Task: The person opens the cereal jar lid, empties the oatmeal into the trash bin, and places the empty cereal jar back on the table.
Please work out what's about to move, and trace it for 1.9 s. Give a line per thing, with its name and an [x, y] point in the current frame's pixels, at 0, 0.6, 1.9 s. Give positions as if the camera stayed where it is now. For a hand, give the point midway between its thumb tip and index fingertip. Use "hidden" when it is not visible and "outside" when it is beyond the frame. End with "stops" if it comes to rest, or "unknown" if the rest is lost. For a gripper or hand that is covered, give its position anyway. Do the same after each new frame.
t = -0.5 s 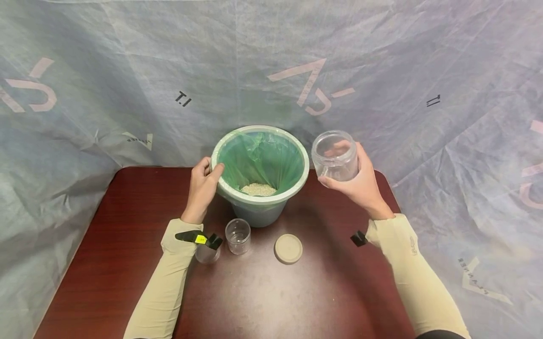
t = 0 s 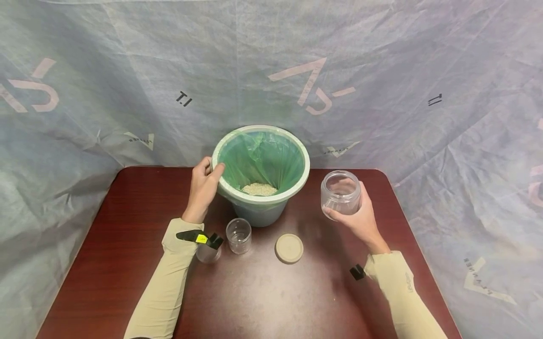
clear empty cereal jar: [340, 195] [338, 214] [332, 232]
right hand: [334, 196] [333, 214] [328, 230]

